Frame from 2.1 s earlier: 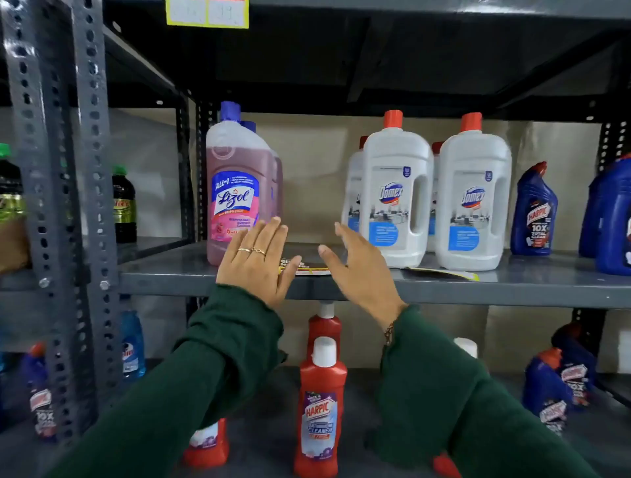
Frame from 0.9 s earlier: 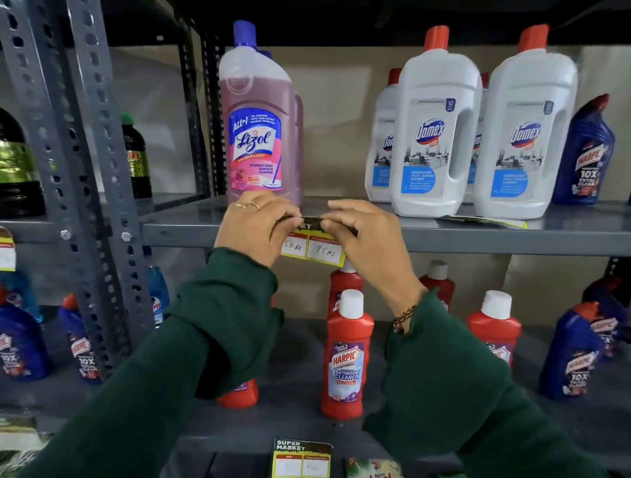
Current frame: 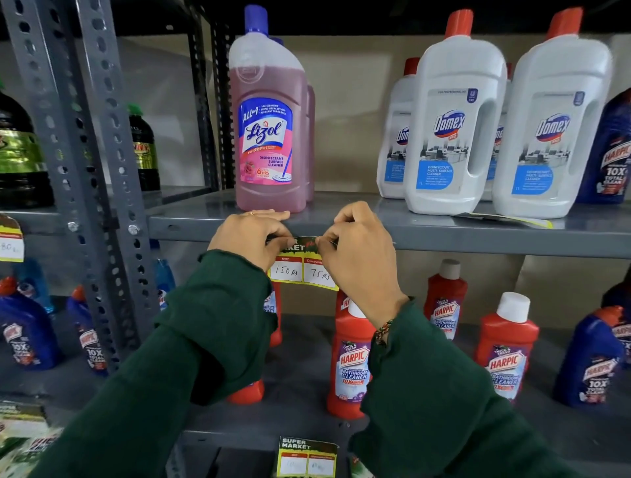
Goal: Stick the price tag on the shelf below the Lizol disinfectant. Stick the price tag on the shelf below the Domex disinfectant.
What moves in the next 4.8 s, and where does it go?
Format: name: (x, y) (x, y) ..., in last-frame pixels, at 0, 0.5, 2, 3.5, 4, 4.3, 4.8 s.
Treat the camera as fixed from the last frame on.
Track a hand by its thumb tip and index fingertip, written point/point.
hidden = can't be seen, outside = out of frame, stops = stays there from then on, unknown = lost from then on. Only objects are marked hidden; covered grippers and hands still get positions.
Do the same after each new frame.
yellow price tag marked 150/75: (304, 262) (301, 248) (327, 250) stops
yellow price tag marked 200/160: (505, 220) (505, 220) (464, 218) (480, 265) (478, 262) (480, 253) (481, 259)
left hand: (287, 236)/(289, 236) (288, 220)/(286, 223) (349, 184)/(355, 171) (486, 234)/(481, 240) (490, 231)/(478, 236) (489, 219)/(472, 228) (495, 220)/(488, 222)
right hand: (322, 233)/(329, 239) (322, 219)/(329, 228) (494, 186)/(480, 177) (525, 240)/(519, 240) (519, 236)/(518, 241) (516, 225)/(518, 235) (512, 225)/(513, 217)

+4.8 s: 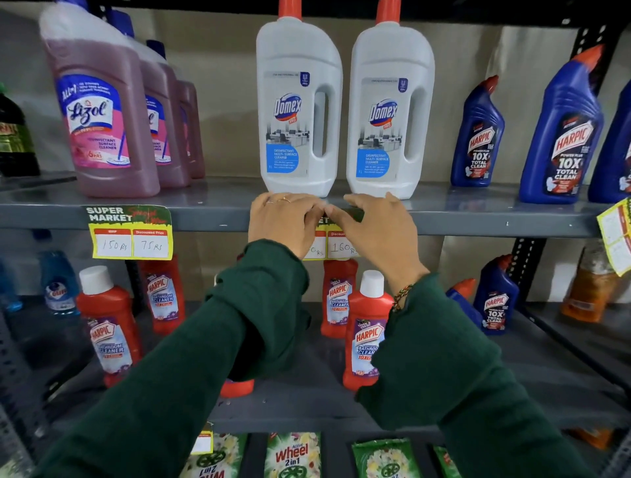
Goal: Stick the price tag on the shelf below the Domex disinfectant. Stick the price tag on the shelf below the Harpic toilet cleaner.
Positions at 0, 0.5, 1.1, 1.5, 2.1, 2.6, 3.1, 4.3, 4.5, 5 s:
yellow price tag marked 200/160: (328, 239) (322, 235) (319, 233) (304, 233) stops
yellow price tag marked 120: (618, 235) (618, 235) (618, 235) (618, 235) (620, 231) (627, 250) (616, 253) (612, 241) stops
left hand: (320, 202)/(321, 204) (307, 202)/(311, 202) (281, 205)/(302, 187) (408, 186)/(424, 163) (578, 236)/(554, 228) outside/(609, 195) (614, 228)/(604, 231) (608, 214)/(599, 209) (620, 208)/(602, 209) (609, 214)/(594, 204)
right hand: (329, 206)/(343, 198) (345, 204)/(342, 207) (365, 212)/(348, 199) (487, 196)/(459, 175) outside outside outside outside (628, 213)/(627, 200) outside/(629, 206)

